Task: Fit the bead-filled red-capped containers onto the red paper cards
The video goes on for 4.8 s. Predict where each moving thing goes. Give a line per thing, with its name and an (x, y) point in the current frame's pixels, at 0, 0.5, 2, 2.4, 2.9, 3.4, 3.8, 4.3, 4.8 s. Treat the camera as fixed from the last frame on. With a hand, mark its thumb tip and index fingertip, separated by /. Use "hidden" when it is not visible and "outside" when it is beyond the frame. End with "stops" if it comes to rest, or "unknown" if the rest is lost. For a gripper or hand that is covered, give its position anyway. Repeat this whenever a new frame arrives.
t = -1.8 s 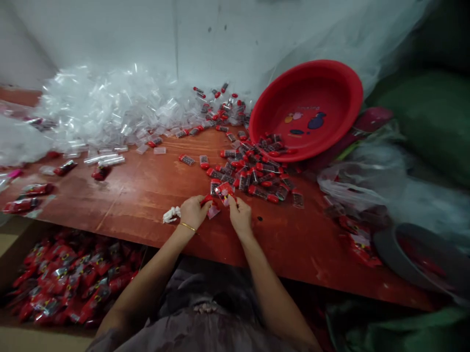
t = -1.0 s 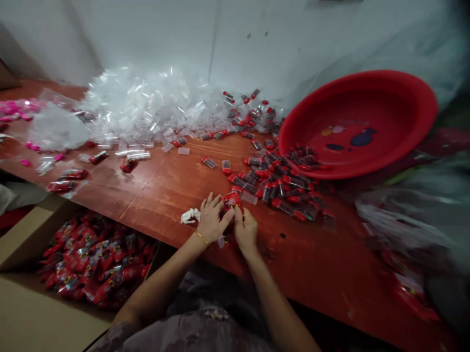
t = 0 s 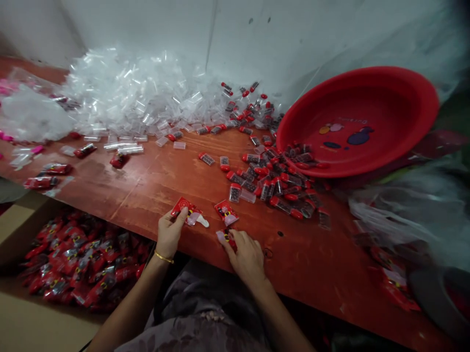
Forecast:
red printed paper card: (187, 210) (164, 205) (168, 210) (199, 233) (208, 239) (215, 235) (227, 238) (221, 227) (222, 227)
red printed paper card: (226, 238) (229, 213) (224, 186) stops
red-capped bead container: hidden hidden (259, 194) (259, 204) (271, 239) (252, 259) (242, 261) (250, 251) (243, 250)
left hand: (189, 209)/(191, 211) (165, 202)/(166, 203) (170, 207)/(171, 208) (202, 229)/(203, 227) (214, 238)/(211, 236) (222, 231)/(216, 233) (236, 238)/(230, 240) (226, 226)/(220, 229) (227, 225)/(220, 229)
right hand: (224, 239)/(228, 235) (228, 207)/(229, 210) (253, 185)/(252, 184) (256, 210)/(258, 212) (286, 243)/(272, 226) (257, 263)/(247, 258) (246, 262)/(239, 266) (253, 259)/(243, 260) (248, 256)/(239, 263)

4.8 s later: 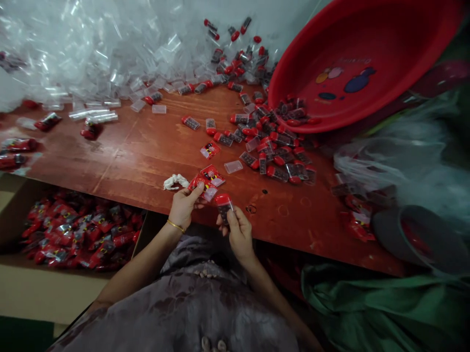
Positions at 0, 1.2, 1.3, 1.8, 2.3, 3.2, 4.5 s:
red-capped bead container: (225, 206) (225, 209) (226, 206) (223, 199) (219, 197) (218, 195) hidden
left hand: (207, 184)/(204, 190) (216, 187)/(211, 194) (217, 188)/(212, 196) (221, 194)/(217, 192) (218, 186)/(216, 188) (217, 185)/(222, 186) unknown
right hand: (229, 211)/(222, 218) (231, 218)/(224, 205) (231, 216)/(225, 202) (228, 209)/(226, 193) (222, 206)/(222, 191) (218, 201)/(217, 198) (255, 187)/(262, 175)

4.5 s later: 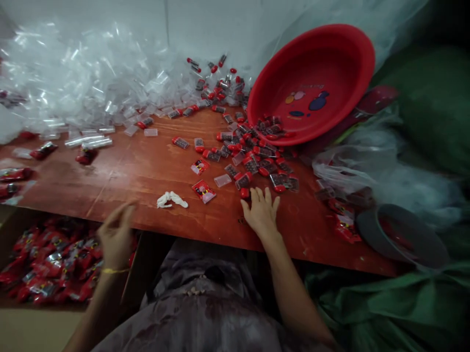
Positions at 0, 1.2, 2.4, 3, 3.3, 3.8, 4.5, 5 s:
red printed paper card: hidden (197, 201) (204, 202) (205, 204) (207, 203) (207, 200) (210, 196) (202, 196)
red-capped bead container: (248, 194) (237, 200) (227, 224) (223, 223) (220, 215) (218, 213) (219, 211) (216, 209)
right hand: (244, 199)/(250, 187) (211, 203)/(212, 217) (236, 222)/(227, 226) (231, 218)/(226, 227) (230, 212)/(223, 220) (224, 210)/(219, 212) (227, 211)/(220, 218) (220, 215)/(214, 212)

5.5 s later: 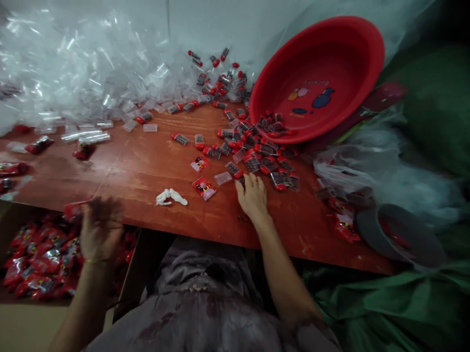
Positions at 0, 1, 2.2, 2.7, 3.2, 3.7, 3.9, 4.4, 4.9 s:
red printed paper card: hidden (204, 186) (200, 194) (208, 202) (207, 200) (204, 196) (201, 192) (205, 192) (110, 191)
red-capped bead container: (244, 182) hidden (235, 203) (229, 220) (223, 217) (222, 211) (218, 209) (215, 205) (124, 192)
right hand: (236, 185)/(237, 180) (213, 186)/(212, 185) (233, 208)/(235, 202) (231, 228)/(224, 213) (223, 223)/(218, 207) (219, 214)/(218, 208) (216, 212)/(215, 206) (211, 210)/(213, 204) (223, 177)/(221, 171)

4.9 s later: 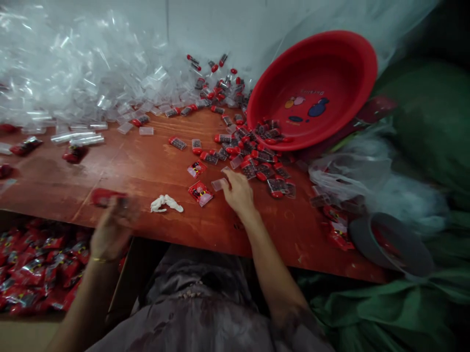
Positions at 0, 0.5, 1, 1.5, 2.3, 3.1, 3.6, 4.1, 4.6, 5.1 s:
red printed paper card: hidden hidden hidden (200, 177) (197, 196) (207, 208) (210, 211) (206, 208) (208, 212) (208, 207)
red-capped bead container: (230, 174) (229, 192) (228, 208) (228, 208) (228, 208) (228, 229) (221, 229) (219, 234) (219, 229) (220, 220)
empty clear plastic case: (219, 184) (219, 184) (213, 133) (208, 127) stops
left hand: (115, 201)/(124, 201) (188, 198)/(187, 190) (197, 193)/(201, 189) (197, 188)/(196, 178) (200, 196)/(195, 198) (209, 207)/(205, 210) (214, 212)/(213, 213) (211, 208)/(210, 209) (215, 216)/(214, 213) (221, 218)/(218, 216)
right hand: (220, 183)/(218, 177) (218, 197)/(222, 186) (210, 143)/(216, 135) (203, 183)/(200, 189) (236, 206)/(220, 195) (240, 233)/(231, 229) (231, 231)/(223, 230) (231, 235)/(223, 235) (230, 230)/(222, 230) (225, 226)/(220, 222)

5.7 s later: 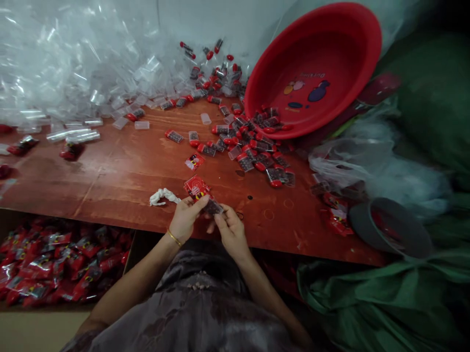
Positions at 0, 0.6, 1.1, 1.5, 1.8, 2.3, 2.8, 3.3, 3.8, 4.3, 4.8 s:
stack of red paper cards: (197, 186) (197, 186) (197, 186) (197, 186) (197, 188) (195, 189) (191, 187) (193, 176) (200, 174) (200, 166) (200, 173)
red-capped bead container: hidden hidden (224, 199) (218, 208) stops
bunch of red-capped bead containers: hidden (257, 157) (242, 179) (246, 180) stops
empty clear plastic case: hidden (234, 152) (234, 152) (213, 165) (180, 96) hidden hidden hidden hidden hidden hidden
right hand: (216, 212)/(213, 208) (238, 159)/(250, 147) (222, 187)/(228, 175) (210, 170)/(214, 162) (212, 97)/(214, 87) (207, 188)/(207, 179) (199, 189)/(195, 184) (197, 186)/(201, 176) (212, 168)/(210, 171) (212, 164)/(207, 170) (220, 161)/(214, 171)

